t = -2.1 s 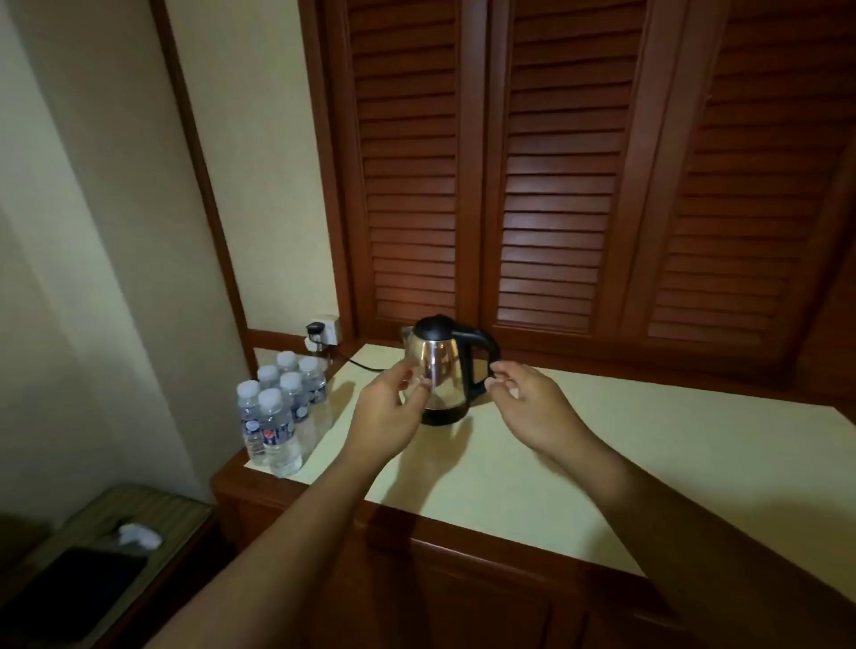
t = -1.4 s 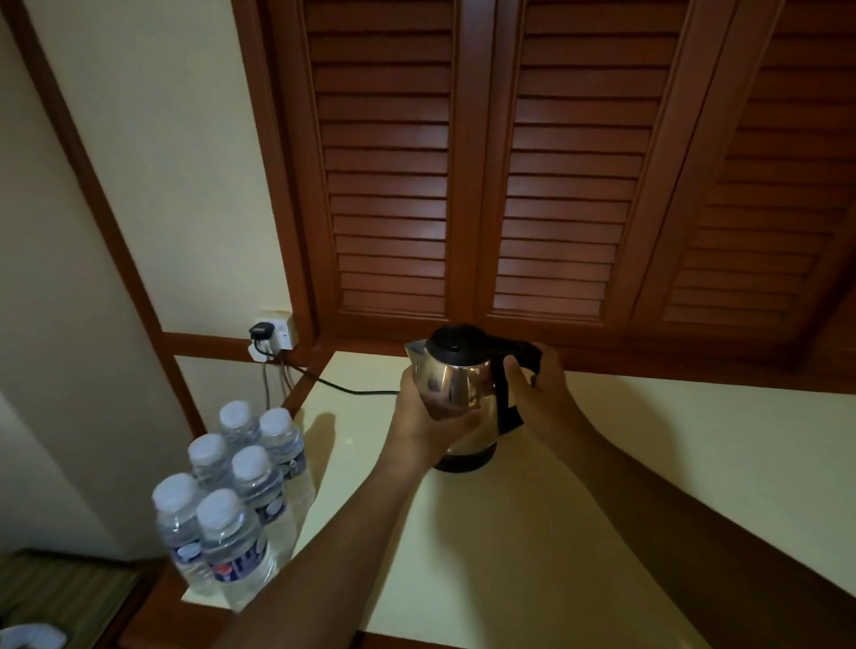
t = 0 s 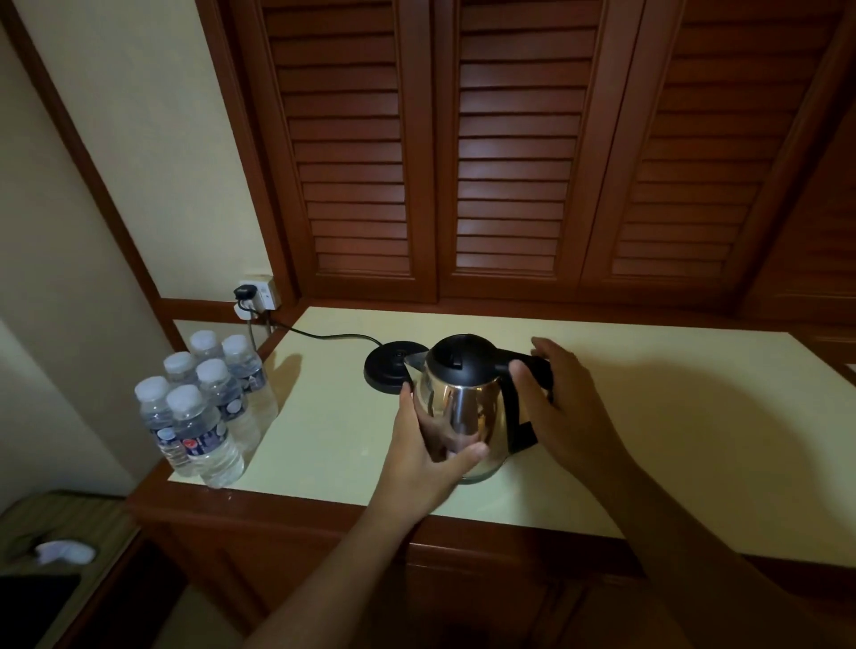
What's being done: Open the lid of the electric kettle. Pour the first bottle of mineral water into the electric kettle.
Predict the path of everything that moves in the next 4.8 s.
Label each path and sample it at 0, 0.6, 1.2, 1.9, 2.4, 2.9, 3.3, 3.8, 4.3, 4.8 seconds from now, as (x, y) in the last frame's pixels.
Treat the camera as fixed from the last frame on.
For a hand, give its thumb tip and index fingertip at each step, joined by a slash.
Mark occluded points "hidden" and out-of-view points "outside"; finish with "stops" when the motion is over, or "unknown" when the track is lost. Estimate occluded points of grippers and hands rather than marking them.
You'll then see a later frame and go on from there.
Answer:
small clear water bottle: (206, 438) (206, 438) (206, 438) (206, 438) (206, 438) (206, 438) (201, 436) (234, 435) (337, 433) (475, 462)
white bottle cap: (185, 397) (185, 397) (185, 397) (185, 397) (185, 397) (185, 397) (182, 399) (214, 400) (319, 389) (478, 408)
left hand: (490, 451)/(428, 375) (466, 464)/(437, 426) (469, 470)/(429, 415) (427, 450)/(426, 417) (414, 447)/(420, 408) (305, 495)/(287, 447) (123, 483)/(114, 441) (165, 468)/(142, 425) (329, 459)/(313, 403) (471, 480)/(480, 430)
right hand: (514, 362)/(530, 340) (450, 332)/(468, 337) (523, 309)/(512, 320) (487, 463)/(495, 424) (482, 462)/(489, 420) (351, 493)/(337, 458) (162, 427)/(174, 393) (163, 409)/(199, 400) (259, 390)/(298, 389) (459, 413)/(452, 393)

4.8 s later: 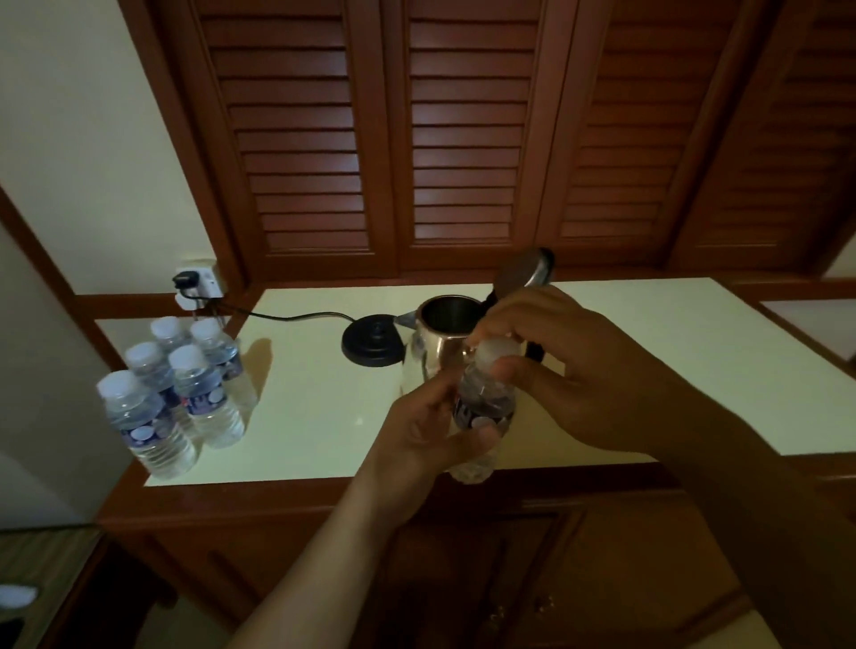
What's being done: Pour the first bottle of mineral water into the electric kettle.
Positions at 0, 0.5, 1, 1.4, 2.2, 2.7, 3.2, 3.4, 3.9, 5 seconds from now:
small clear water bottle: (481, 412) (493, 408) (451, 438) (437, 415) (374, 316) (370, 314) (374, 300) (377, 297) (393, 281) (438, 422)
white bottle cap: (496, 353) (568, 328) (520, 418) stops
left hand: (494, 423)/(490, 378) (520, 420)/(507, 376) (486, 451)/(465, 405) (480, 424)/(450, 380) (402, 331)/(379, 282) (382, 337)/(386, 285) (380, 330)/(400, 276) (381, 328)/(403, 277) (397, 320)/(427, 274) (480, 440)/(456, 389)
right hand: (490, 356)/(473, 341) (579, 338)/(558, 304) (532, 429)/(519, 426) (518, 423)/(537, 389) (511, 421)/(530, 381) (513, 421)/(530, 382) (514, 420)/(530, 383) (514, 420)/(530, 383) (519, 418)/(515, 393) (512, 433)/(506, 408)

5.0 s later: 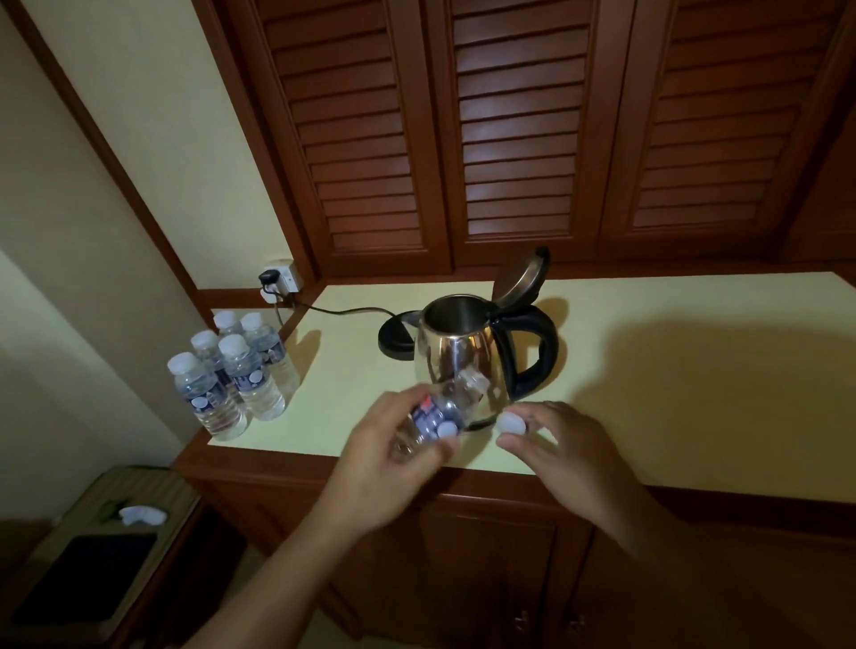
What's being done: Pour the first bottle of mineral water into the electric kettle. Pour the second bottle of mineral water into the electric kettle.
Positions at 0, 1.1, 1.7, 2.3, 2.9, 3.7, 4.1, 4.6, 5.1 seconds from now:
small clear water bottle: (435, 416) (401, 479) (454, 460) (632, 400) outside (851, 238) stops
white bottle cap: (511, 424) (452, 439) (564, 397) (674, 356) outside outside stops
left hand: (453, 437)/(441, 386) (399, 478)/(424, 490) (464, 479)/(472, 465) (625, 440)/(635, 384) outside outside/(836, 252) outside/(818, 247) (712, 314)/(726, 284) (523, 386)/(516, 353)
right hand: (501, 434)/(503, 409) (467, 451)/(448, 413) (494, 399)/(526, 450) (678, 357)/(667, 333) outside outside outside (743, 305)/(735, 274) (574, 383)/(554, 349)

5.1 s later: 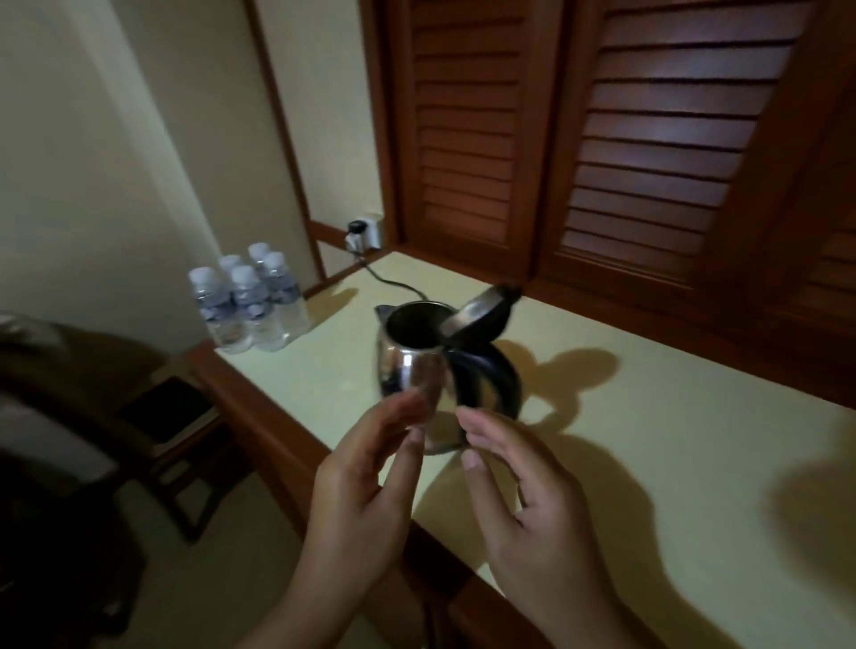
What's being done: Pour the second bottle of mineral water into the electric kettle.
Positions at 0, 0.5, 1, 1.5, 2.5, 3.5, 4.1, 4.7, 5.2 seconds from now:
small clear water bottle: (219, 312) (219, 312) (214, 302) (209, 324) (323, 380) (381, 421) (354, 366) (395, 299) (409, 286)
white bottle cap: (202, 276) (202, 276) (197, 272) (172, 284) (312, 325) hidden (439, 480) (439, 480) hidden
left hand: (417, 435)/(424, 396) (200, 338)/(197, 307) (160, 311)/(154, 285) (208, 333)/(196, 297) (280, 396)/(316, 372) (352, 445)/(374, 405) (330, 389)/(346, 340) (374, 311)/(388, 260) (376, 297)/(408, 255)
right hand: (470, 462)/(463, 412) (227, 330)/(218, 308) (173, 275)/(201, 270) (133, 279)/(169, 274) (305, 329)/(281, 306) (418, 474)/(438, 484) (407, 462)/(504, 438) stops

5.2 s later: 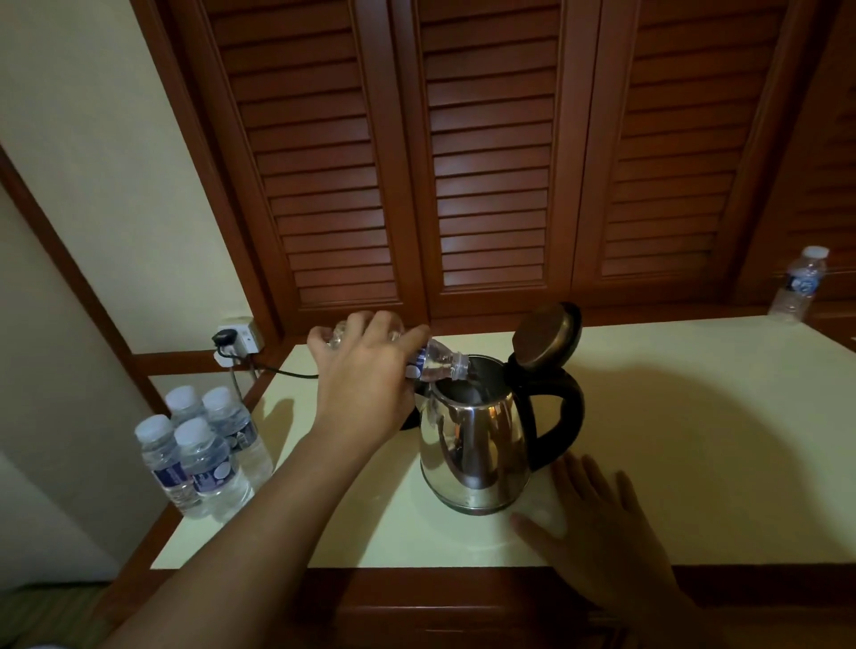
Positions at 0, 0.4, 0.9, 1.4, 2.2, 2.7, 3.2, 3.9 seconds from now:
small clear water bottle: (408, 359) (420, 344) (427, 340) (423, 336) (441, 515) (557, 516) (816, 416) outside
white bottle cap: hidden hidden hidden (556, 507) (500, 476) (613, 476) (844, 374) outside
left hand: (403, 378)/(422, 324) (408, 375)/(434, 324) (414, 381)/(441, 333) (404, 367)/(435, 308) (450, 557)/(455, 476) (561, 562)/(574, 526) (775, 454)/(827, 487) outside
right hand: (519, 515)/(557, 449) (520, 511)/(555, 448) (523, 509)/(553, 444) (543, 510)/(554, 511) (500, 503)/(498, 450) (627, 503)/(597, 455) (814, 388)/(799, 392) outside

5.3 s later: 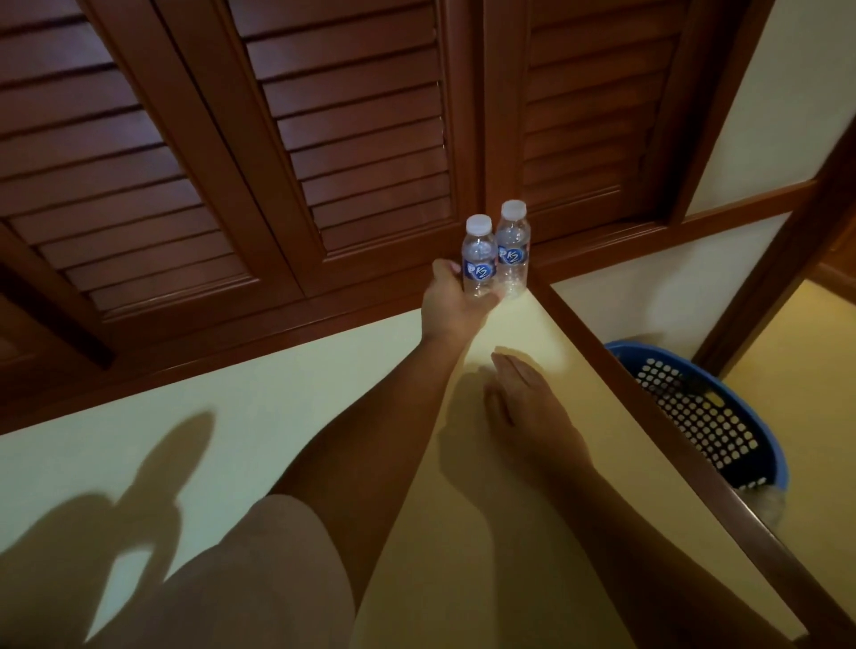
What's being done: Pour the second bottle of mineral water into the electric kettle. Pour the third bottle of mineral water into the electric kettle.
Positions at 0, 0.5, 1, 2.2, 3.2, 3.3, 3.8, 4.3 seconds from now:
white bottle cap: (479, 225) (463, 237) stops
left hand: (502, 293)/(462, 275) (343, 485)/(335, 453) outside outside unknown
right hand: (489, 381)/(495, 352) (375, 477)/(362, 439) outside unknown

